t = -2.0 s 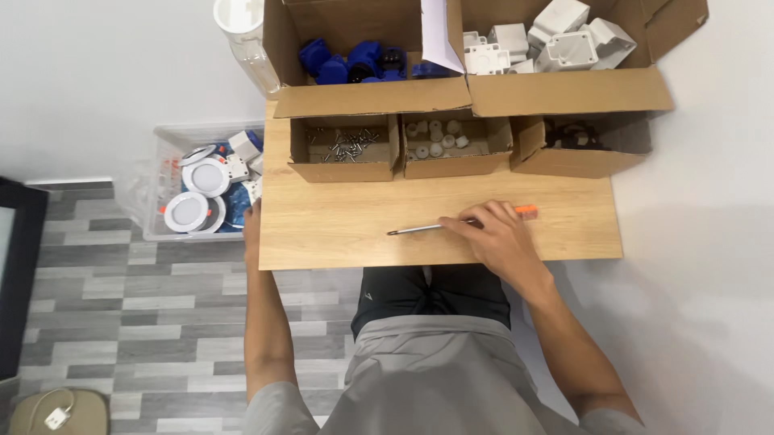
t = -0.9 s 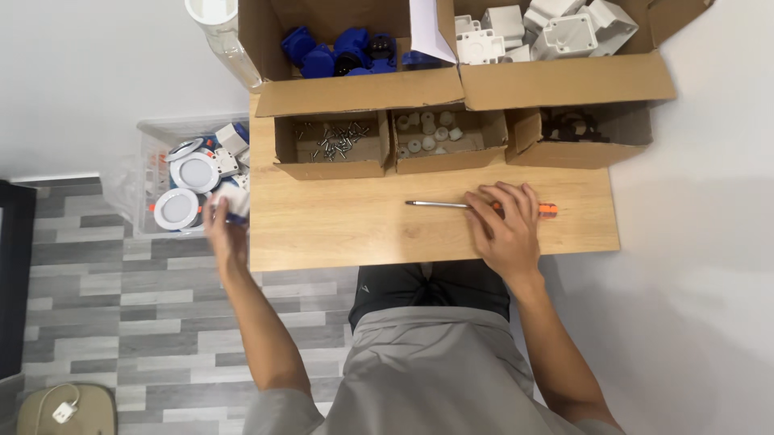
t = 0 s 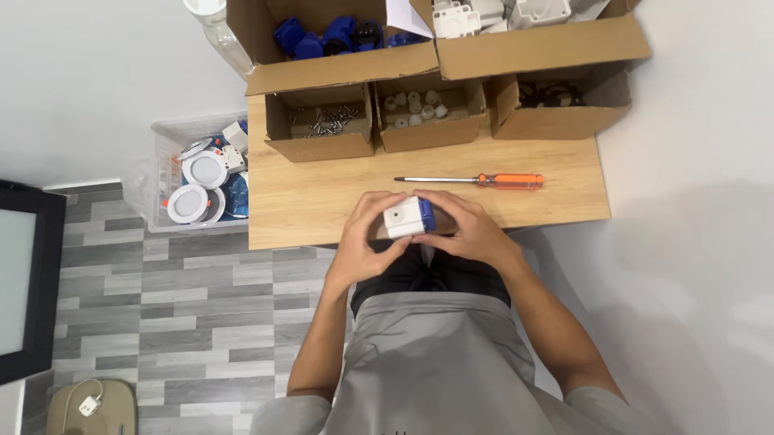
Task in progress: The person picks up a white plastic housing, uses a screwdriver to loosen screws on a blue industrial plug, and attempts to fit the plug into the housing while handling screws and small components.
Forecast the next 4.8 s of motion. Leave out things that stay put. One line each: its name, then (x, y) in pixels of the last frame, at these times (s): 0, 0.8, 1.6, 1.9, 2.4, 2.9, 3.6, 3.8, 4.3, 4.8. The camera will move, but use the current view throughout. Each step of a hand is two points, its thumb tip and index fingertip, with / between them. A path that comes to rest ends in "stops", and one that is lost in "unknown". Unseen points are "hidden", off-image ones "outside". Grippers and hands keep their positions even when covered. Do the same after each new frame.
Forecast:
white and blue industrial socket: (409, 217) (415, 204) (419, 204) (416, 204) (416, 205) stops
small white plastic gland cap: (395, 215) (406, 205) (405, 203) (405, 202) (405, 204) (395, 192) (380, 175) (359, 171) (389, 149) (385, 137)
left hand: (412, 241)/(403, 194) (426, 210)/(411, 190) (409, 207)/(424, 207) (422, 208)/(416, 194) (418, 208)/(417, 197) (410, 206)/(422, 204) (387, 180)/(392, 164) (337, 164)/(376, 174) (397, 157)/(381, 144) (393, 143)/(390, 130)

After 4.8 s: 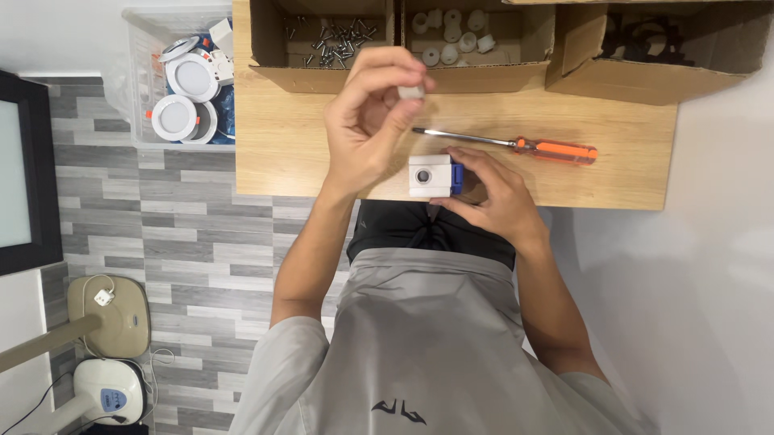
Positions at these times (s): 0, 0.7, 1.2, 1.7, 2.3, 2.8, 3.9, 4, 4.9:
orange-handled screwdriver: (510, 144) (510, 144) (510, 144) (510, 144) (578, 171) (546, 190) (538, 196) stops
white and blue industrial socket: (434, 176) (435, 177) (435, 176) (436, 176) (418, 151) stops
small white plastic gland cap: (411, 92) (426, 56) hidden hidden hidden hidden hidden hidden hidden
left hand: (420, 101)/(420, 84) (421, 58)/(441, 39) (442, 111)/(442, 102) (460, 205)/(446, 165) (432, 169)/(428, 137) (436, 171)/(427, 138) stops
right hand: (434, 202)/(451, 153) (433, 201)/(452, 154) (434, 201)/(451, 150) (543, 157)/(565, 132) (639, 187)/(651, 179) (608, 197)/(616, 190) (601, 191)/(581, 192) (586, 195)/(578, 192) (576, 211)/(590, 194)

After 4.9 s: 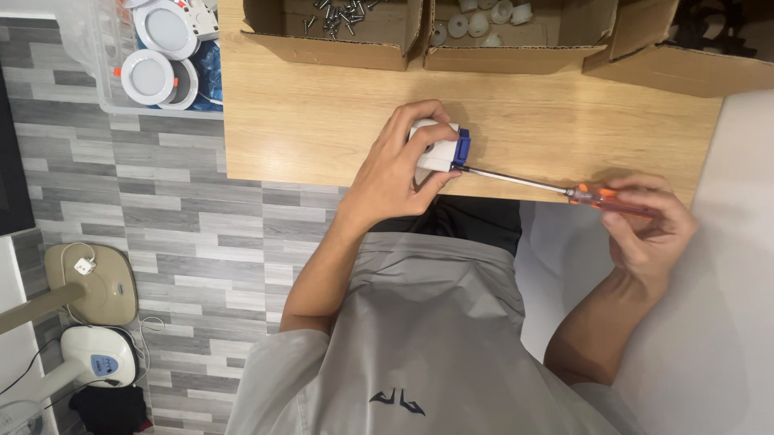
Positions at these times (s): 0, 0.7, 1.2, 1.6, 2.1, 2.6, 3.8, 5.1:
orange-handled screwdriver: (567, 192) (568, 195) (570, 192) (572, 196) (573, 195) (571, 198) (575, 197) (584, 199)
right hand: (606, 213)/(624, 195) (612, 210)/(619, 188) (604, 213)/(625, 198) (612, 207)/(623, 199) (614, 206)/(621, 196) (628, 198)/(617, 195) (616, 206)/(623, 197) (615, 217)/(637, 228)

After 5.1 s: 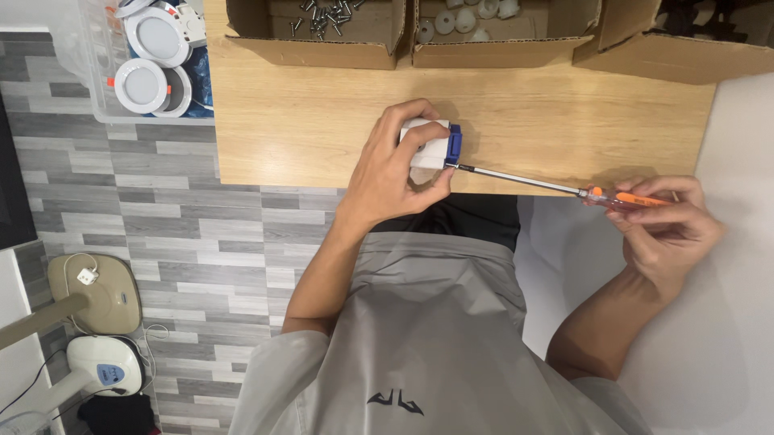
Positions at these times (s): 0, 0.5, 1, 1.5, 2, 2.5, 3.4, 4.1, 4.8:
orange-handled screwdriver: (578, 192) (599, 195) (616, 194) (608, 172) (593, 188) (576, 189) (564, 194) stops
left hand: (450, 166)/(443, 131) (457, 164)/(455, 155) (393, 63)/(371, 57) (468, 171)/(443, 123) (461, 176)/(450, 158) (458, 172)/(457, 152) stops
right hand: (611, 209)/(634, 219) (639, 216)/(666, 214) (665, 219)/(687, 205) (677, 188)/(691, 182) (666, 202)/(678, 191) (645, 200)/(655, 190) (601, 216)/(627, 208) (604, 213)/(625, 187) (625, 194)/(612, 194)

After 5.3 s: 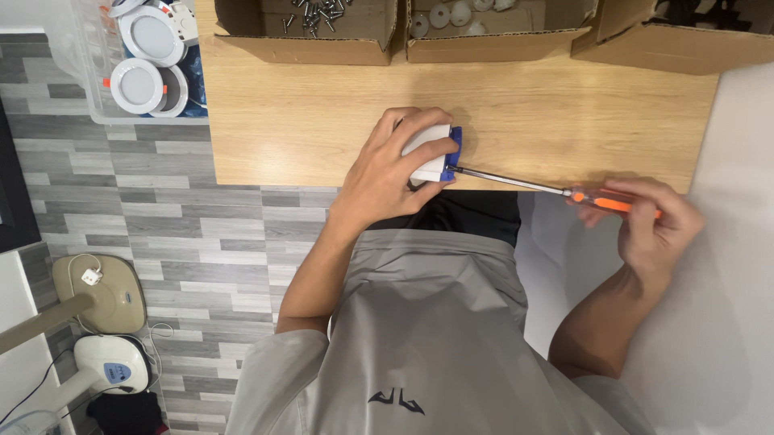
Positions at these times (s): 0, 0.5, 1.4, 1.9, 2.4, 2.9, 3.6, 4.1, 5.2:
orange-handled screwdriver: (565, 192) (567, 189) (569, 191) (568, 193) (567, 191) (570, 188) (574, 194) (589, 195) (592, 183)
left hand: (451, 170)/(454, 149) (456, 170)/(454, 148) (452, 171)/(453, 149) (446, 170)/(454, 149) (446, 166)/(452, 148) (446, 165)/(452, 151) (450, 165)/(452, 149) (451, 148)/(443, 143) (461, 181)/(446, 126)
right hand: (639, 190)/(610, 187) (622, 222)/(620, 183) (612, 203)/(629, 192) (618, 198)/(620, 190) (630, 184)/(620, 187) (645, 197)/(623, 174) (615, 214)/(632, 203) (641, 223)/(652, 210) (666, 200)/(680, 189)

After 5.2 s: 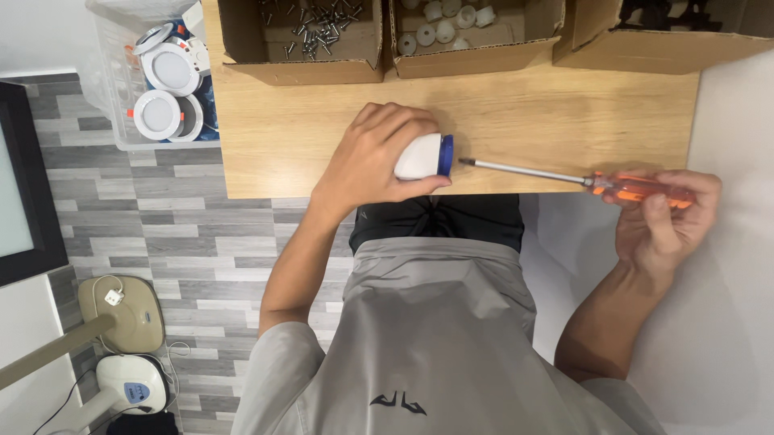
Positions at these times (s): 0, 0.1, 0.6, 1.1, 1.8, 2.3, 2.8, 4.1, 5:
orange-handled screwdriver: (582, 181) (581, 184) (576, 188) (568, 193) (561, 195) stops
left hand: (452, 184)/(434, 133) (455, 185)/(437, 131) (450, 179)/(438, 157) (444, 176)/(447, 161) (442, 175)/(458, 159) stops
right hand: (653, 194)/(666, 183) (656, 191)/(667, 181) (649, 196)/(658, 189) (637, 202)/(648, 192) (610, 210)/(623, 194) (608, 196)/(610, 181) (606, 217)/(618, 194) (612, 212)/(622, 188) (618, 192)/(613, 193)

